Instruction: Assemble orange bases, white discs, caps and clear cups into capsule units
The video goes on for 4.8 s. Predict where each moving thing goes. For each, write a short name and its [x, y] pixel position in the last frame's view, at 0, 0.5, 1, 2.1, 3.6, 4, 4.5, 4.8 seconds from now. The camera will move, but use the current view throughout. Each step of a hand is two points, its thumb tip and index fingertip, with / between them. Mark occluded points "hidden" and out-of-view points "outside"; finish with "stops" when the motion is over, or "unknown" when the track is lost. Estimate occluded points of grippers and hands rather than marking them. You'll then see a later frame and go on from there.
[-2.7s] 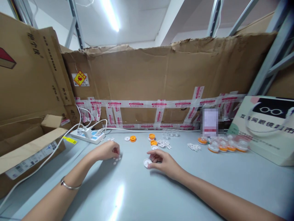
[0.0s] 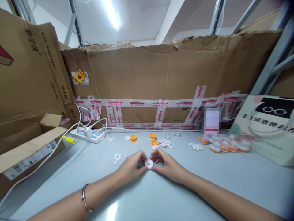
round white cap: [149, 163] [148, 158] [148, 155] [160, 144] [158, 150] [157, 150] [155, 154] [153, 155]
orange round base: [153, 136] [153, 136] [153, 136] [154, 131] [154, 150] [154, 151] [152, 152] [146, 150]
left hand: [147, 167]/[148, 163] [148, 162]/[149, 157] [148, 160]/[149, 152] [156, 133]/[156, 128] [155, 155]/[153, 151] [155, 155]/[155, 151] [154, 155]/[153, 153] [147, 152]/[147, 150]
right hand: [150, 167]/[152, 159] [152, 160]/[151, 152] [152, 155]/[149, 155] [164, 143]/[162, 143] [161, 150]/[157, 150] [159, 152]/[154, 152] [158, 153]/[154, 154] [156, 153]/[154, 153]

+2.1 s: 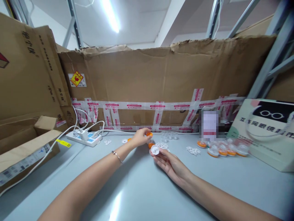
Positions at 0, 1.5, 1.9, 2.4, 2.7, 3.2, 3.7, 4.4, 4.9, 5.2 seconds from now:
round white cap: [155, 150] [151, 157] [150, 157] [149, 161] [147, 161] [147, 162] [146, 164] [146, 167] stops
orange round base: [150, 135] [146, 158] [146, 158] [144, 159] [138, 157] [129, 169] stops
left hand: [151, 137]/[152, 132] [149, 161]/[147, 157] [149, 161]/[149, 158] [148, 161]/[147, 159] [140, 158]/[141, 156] [142, 169]/[143, 161] [143, 167]/[145, 168] [141, 166]/[144, 166] [141, 167]/[143, 168] [139, 169]/[136, 174]
right hand: [158, 148]/[157, 148] [154, 157]/[151, 157] [152, 159]/[148, 158] [151, 160]/[148, 160] [150, 159]/[148, 159] [149, 160]/[147, 161] [145, 165]/[146, 164] [145, 167]/[145, 168] [145, 168]/[147, 168] [144, 169]/[148, 169]

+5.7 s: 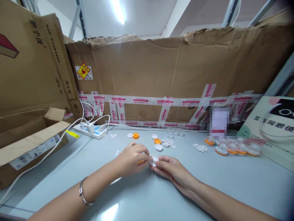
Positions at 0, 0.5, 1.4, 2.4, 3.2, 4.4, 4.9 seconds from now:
round white cap: [154, 160] [153, 160] [155, 153] [153, 158] [152, 159] stops
left hand: [149, 160]/[152, 162] [153, 157]/[152, 159] [146, 152]/[147, 147] [151, 161]/[151, 161] [149, 163]/[149, 162] [151, 161]/[151, 163] [154, 159]/[152, 159]
right hand: [154, 161]/[155, 161] [154, 160]/[152, 160] [159, 154]/[154, 149] [154, 161]/[153, 152] [153, 160]/[152, 154] [155, 157]/[154, 155] [154, 158]/[154, 155]

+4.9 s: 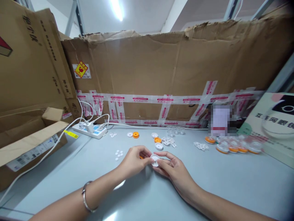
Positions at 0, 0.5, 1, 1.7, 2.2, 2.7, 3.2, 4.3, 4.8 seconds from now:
orange round base: [142, 158] [142, 158] [147, 154] [151, 157] [152, 158] [152, 159] [138, 159] [144, 168] [144, 168]
left hand: [154, 159]/[153, 159] [147, 154]/[146, 149] [149, 156]/[151, 150] [152, 161]/[153, 157] [152, 161]/[153, 161] [154, 163]/[155, 159] [141, 164]/[142, 161] [151, 161]/[151, 160] [152, 158]/[152, 160]
right hand: [155, 158]/[154, 155] [156, 160]/[153, 151] [155, 161]/[152, 153] [153, 163]/[149, 155] [152, 165]/[148, 155] [153, 164]/[149, 154] [155, 162]/[153, 153] [153, 167]/[155, 157] [155, 163]/[155, 154]

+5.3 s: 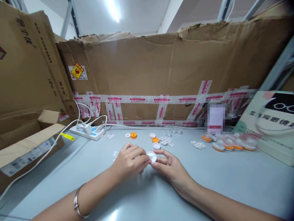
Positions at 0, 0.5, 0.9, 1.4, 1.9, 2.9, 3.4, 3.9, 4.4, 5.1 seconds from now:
round white cap: [152, 157] [153, 156] [152, 154] [151, 157] [152, 160] [152, 164] [148, 164] hidden hidden hidden
orange round base: [139, 169] [139, 169] [138, 166] [145, 155] [148, 158] [148, 163] [145, 162] [147, 167] [146, 170] [149, 169]
left hand: [148, 158]/[149, 161] [149, 162]/[152, 162] [138, 173]/[146, 166] [145, 158]/[148, 151] [148, 165]/[150, 158] [147, 167]/[151, 166] [149, 167]/[151, 161] [149, 173]/[152, 170] [147, 175]/[153, 161] [153, 173]/[153, 155]
right hand: [152, 162]/[152, 153] [153, 161]/[153, 152] [152, 159]/[154, 152] [150, 162]/[154, 155] [149, 165]/[153, 159] [148, 169]/[148, 162] [149, 165]/[148, 157] [149, 166]/[151, 162] [174, 136]/[175, 138] [166, 143]/[168, 146]

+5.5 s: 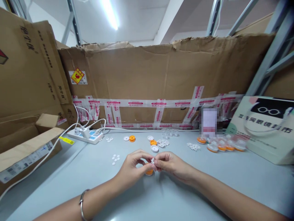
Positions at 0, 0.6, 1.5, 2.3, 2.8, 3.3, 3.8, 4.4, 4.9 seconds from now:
small white perforated flap: [153, 161] [147, 155] [147, 154] [147, 160] [149, 160] [149, 155] stops
white perforated holder: hidden [189, 144] [159, 153] [152, 160] [152, 158] [152, 155] stops
left hand: [155, 165]/[156, 164] [148, 158]/[149, 156] [148, 158]/[148, 155] [151, 163]/[153, 160] [152, 163]/[153, 160] [150, 155]/[150, 155] [146, 153]/[147, 154] stops
right hand: [153, 164]/[154, 170] [188, 145]/[187, 145] [158, 150]/[155, 151] [153, 156]/[151, 159] [152, 159]/[151, 159] [154, 158]/[151, 159] [170, 140]/[170, 141] [170, 142]/[166, 139] [161, 151]/[161, 152]

